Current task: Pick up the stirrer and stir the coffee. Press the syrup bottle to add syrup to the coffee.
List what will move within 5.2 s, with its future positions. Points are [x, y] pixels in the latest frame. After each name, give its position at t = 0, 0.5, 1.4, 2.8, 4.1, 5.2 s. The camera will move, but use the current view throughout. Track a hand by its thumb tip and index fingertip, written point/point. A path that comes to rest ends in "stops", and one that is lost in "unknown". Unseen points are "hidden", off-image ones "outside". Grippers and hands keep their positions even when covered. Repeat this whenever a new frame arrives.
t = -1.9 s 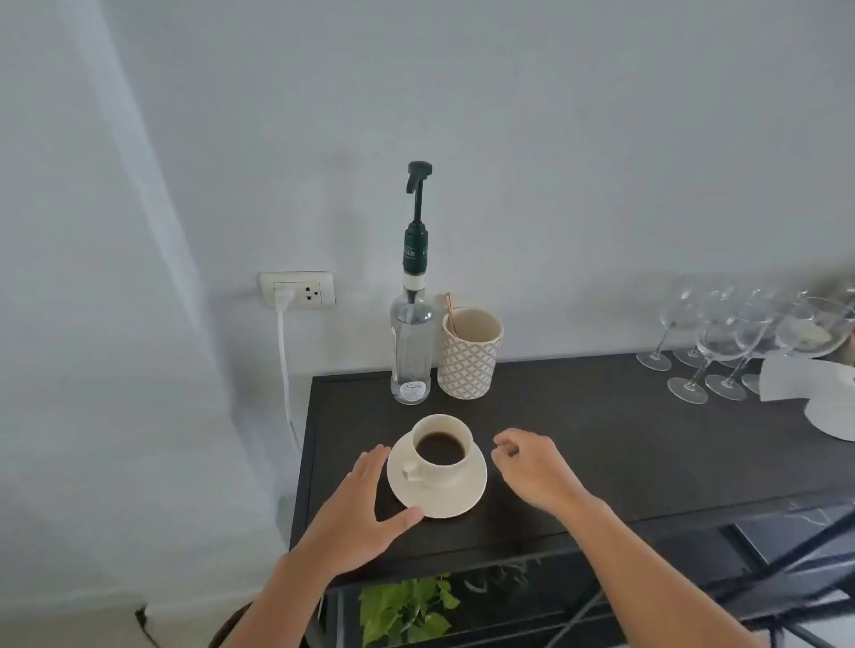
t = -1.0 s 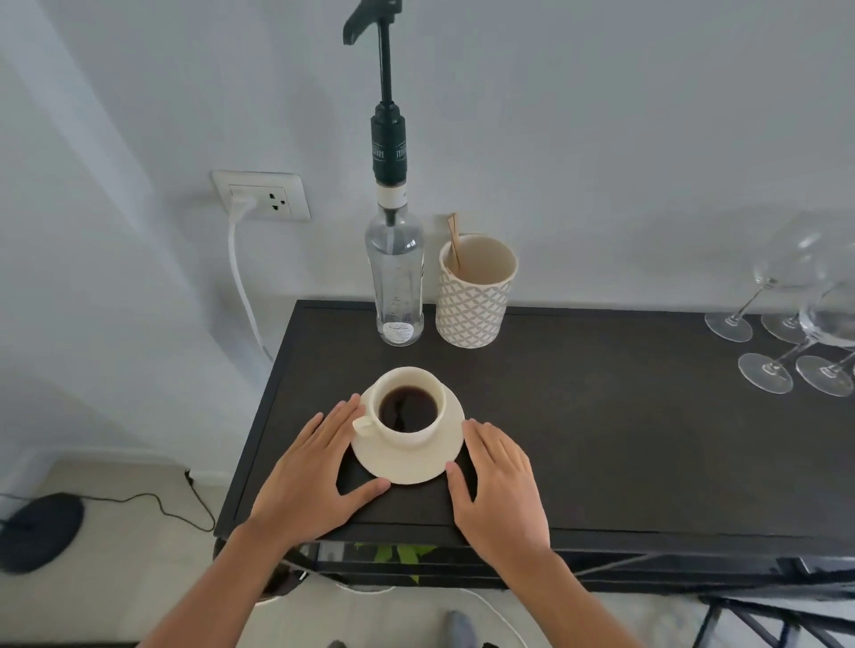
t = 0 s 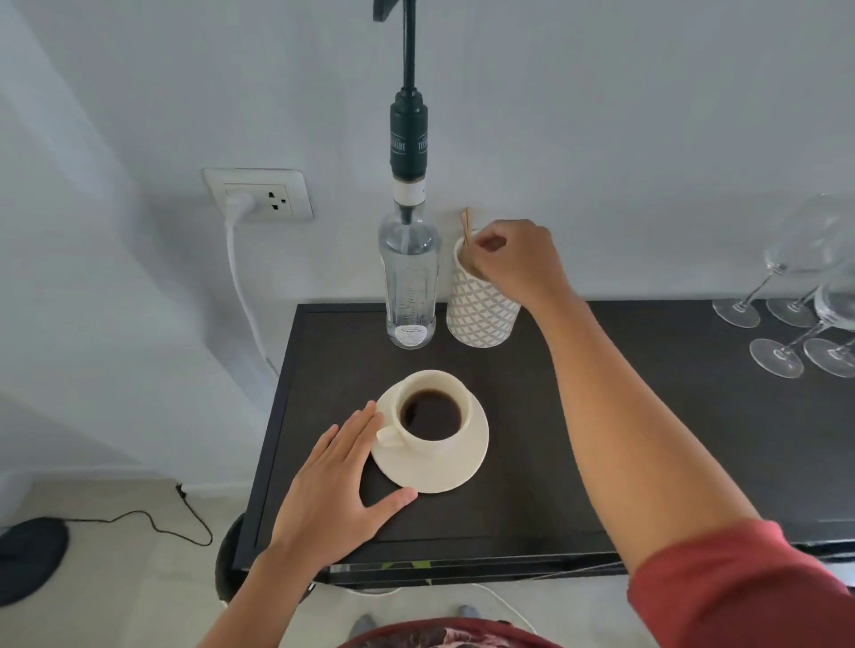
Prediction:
white coffee cup: [432, 413] [432, 413] [432, 413] [432, 413] [423, 287] [404, 190]
wooden stirrer: hidden hidden [506, 431] [455, 421] stops
left hand: [416, 486]/[384, 406] [414, 486]/[380, 404] [416, 483]/[381, 400] [403, 457]/[374, 383] [434, 346]/[391, 255] [425, 230]/[369, 133]
right hand: [469, 248]/[472, 255] [478, 253]/[478, 267] [526, 450]/[524, 448] [461, 452]/[477, 382] [430, 321]/[452, 250] outside/[373, 49]

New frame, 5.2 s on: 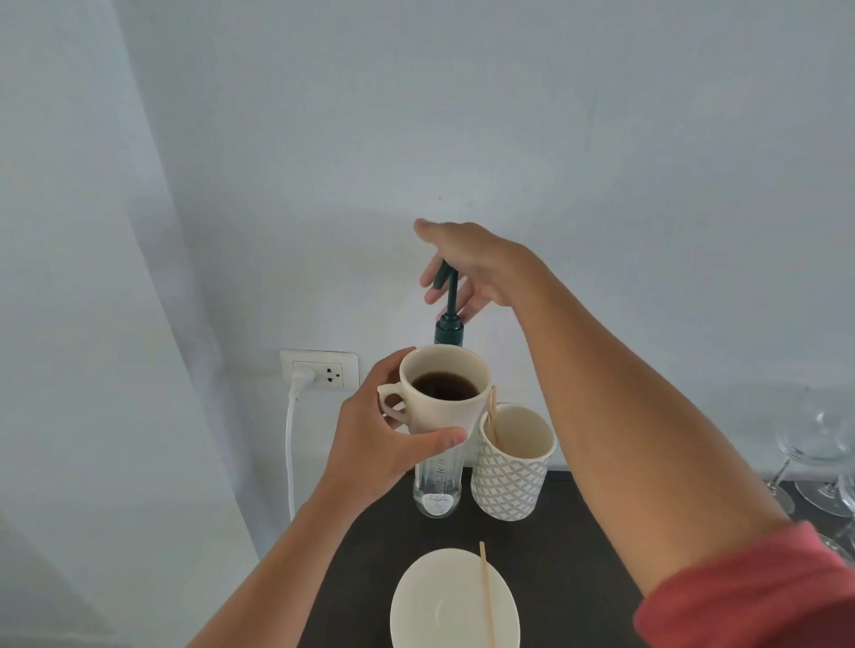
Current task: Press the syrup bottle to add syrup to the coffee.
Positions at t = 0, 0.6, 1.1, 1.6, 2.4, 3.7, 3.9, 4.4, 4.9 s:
white coffee cup: [445, 389] [451, 370] [450, 377] [442, 375] [445, 362] [432, 361] [432, 375] [435, 461] [442, 583]
dark green syrup bottle pump: [448, 267] [453, 280] [452, 273] [454, 276] [452, 287] [450, 269] stops
left hand: [463, 428]/[422, 349] [470, 413]/[428, 331] [468, 418]/[427, 339] [459, 418]/[423, 341] [467, 407]/[425, 324] [454, 408]/[404, 320] [454, 424]/[404, 334] [454, 524]/[410, 422] outside/[420, 538]
right hand: [418, 231]/[426, 288] [455, 265]/[435, 303] [431, 262]/[435, 307] [449, 269]/[436, 303] [453, 270]/[436, 303] [425, 237]/[428, 287] [452, 204]/[437, 266] [493, 446]/[465, 429] [454, 633]/[462, 553]

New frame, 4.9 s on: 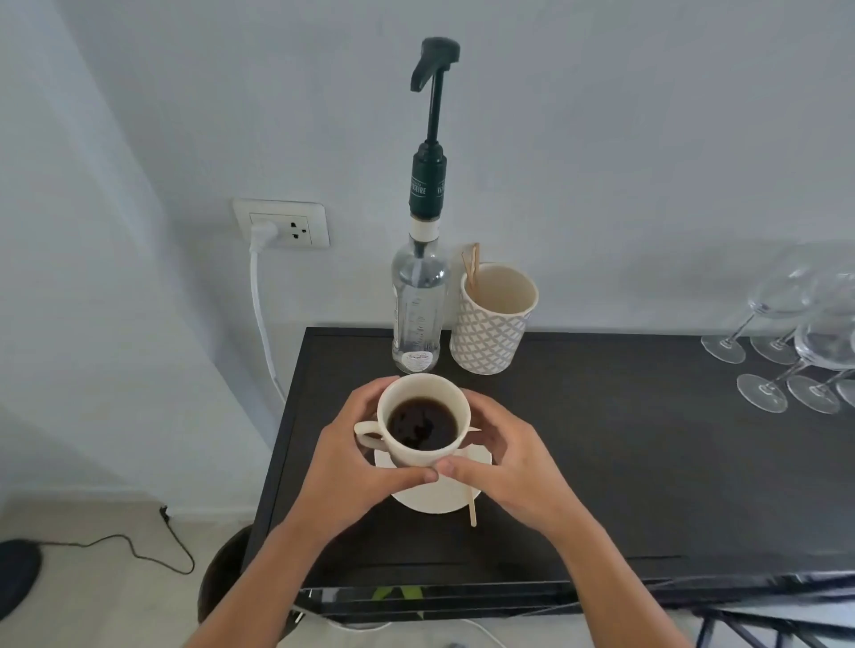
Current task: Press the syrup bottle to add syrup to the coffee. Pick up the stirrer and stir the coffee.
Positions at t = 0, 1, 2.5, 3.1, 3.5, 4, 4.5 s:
white coffee cup: [422, 420] [429, 434] stops
wooden stirrer: [468, 474] [468, 474] [518, 390] [465, 400] [462, 419] [472, 403] [445, 414]
left hand: [435, 468]/[400, 383] [436, 480]/[413, 397] [434, 481]/[411, 407] stops
right hand: [434, 457]/[442, 394] [438, 468]/[445, 405] [582, 369]/[581, 367] [487, 382]/[473, 383] [483, 392]/[471, 400] [500, 384]/[486, 389] [460, 393]/[450, 400]

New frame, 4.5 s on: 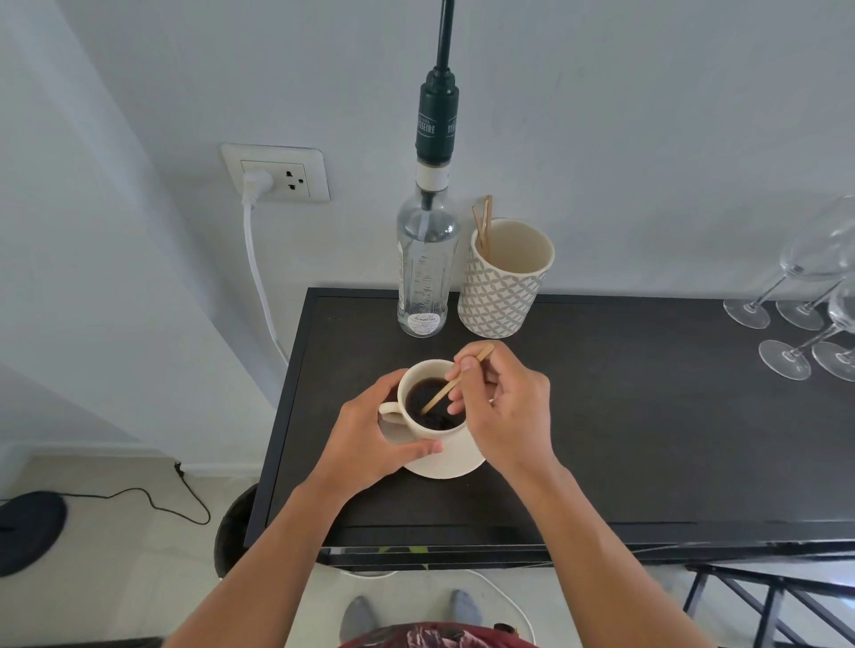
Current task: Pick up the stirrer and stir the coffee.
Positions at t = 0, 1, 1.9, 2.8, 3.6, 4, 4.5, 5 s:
wooden stirrer: [456, 379] [453, 372] [461, 363] [467, 361] [471, 369] [508, 373] [520, 377] [554, 379]
right hand: [469, 357]/[459, 364] [471, 346]/[460, 355] [484, 341]/[469, 347] [489, 341]/[471, 345] [490, 353]/[475, 355] [544, 350]/[529, 354] [563, 358]/[546, 355] [605, 367]/[588, 362]

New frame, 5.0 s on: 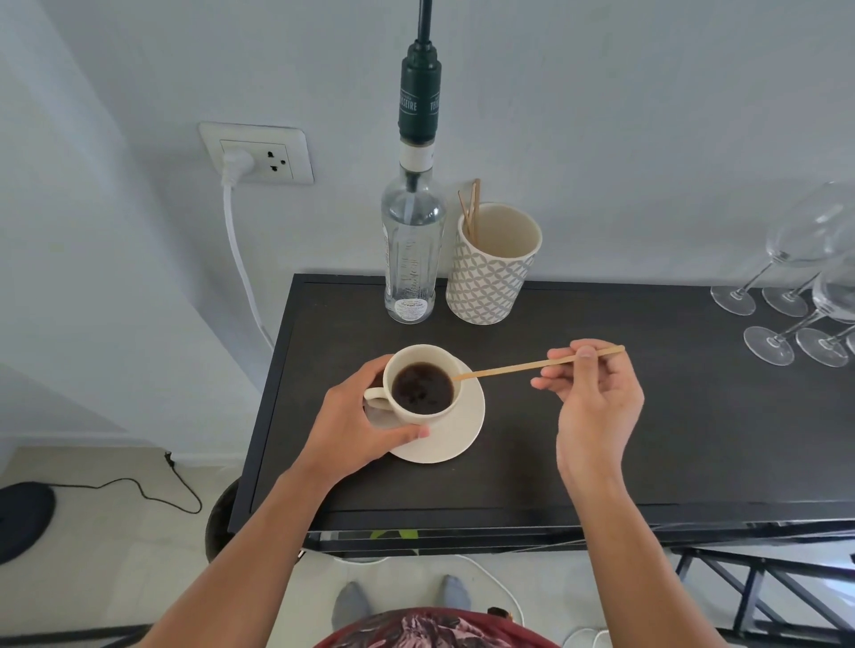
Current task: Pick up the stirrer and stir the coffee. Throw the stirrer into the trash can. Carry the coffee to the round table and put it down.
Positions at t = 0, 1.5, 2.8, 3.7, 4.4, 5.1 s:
wooden stirrer: [538, 363] [537, 352] [126, 471] hidden hidden hidden
left hand: [427, 432]/[406, 359] [386, 435]/[341, 363] [58, 540]/[75, 538] [158, 467]/[166, 457] [383, 421]/[369, 358] [404, 414]/[398, 360]
right hand: [589, 351]/[573, 346] [581, 328]/[572, 332] [128, 436]/[129, 453] [211, 419]/[203, 430] [451, 398]/[449, 388] [421, 417]/[444, 356]

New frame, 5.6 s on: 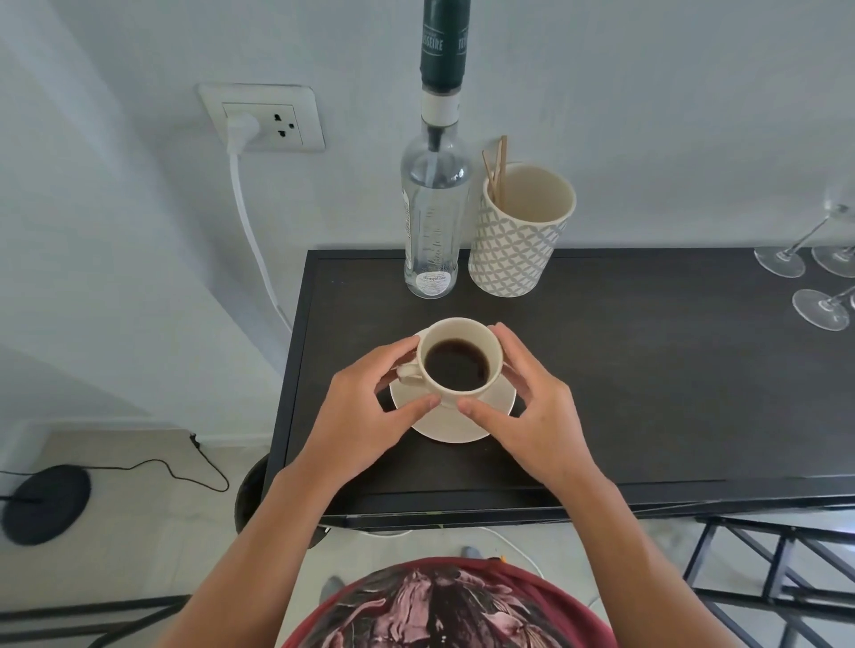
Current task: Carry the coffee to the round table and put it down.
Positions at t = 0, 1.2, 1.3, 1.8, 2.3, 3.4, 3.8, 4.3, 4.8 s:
white coffee cup: [458, 361] [447, 362] [442, 363] [372, 399] [216, 524] hidden hidden hidden hidden
white saucer: [453, 387] [447, 388] [444, 391] [388, 427] [235, 554] hidden hidden hidden hidden
left hand: [439, 401]/[421, 335] [399, 399]/[406, 364] [397, 404]/[400, 365] [337, 464]/[342, 417] [176, 634]/[126, 583] unknown
right hand: [460, 399]/[485, 330] [499, 383]/[489, 353] [495, 381]/[485, 351] [433, 392]/[415, 360] [280, 488]/[249, 454] unknown

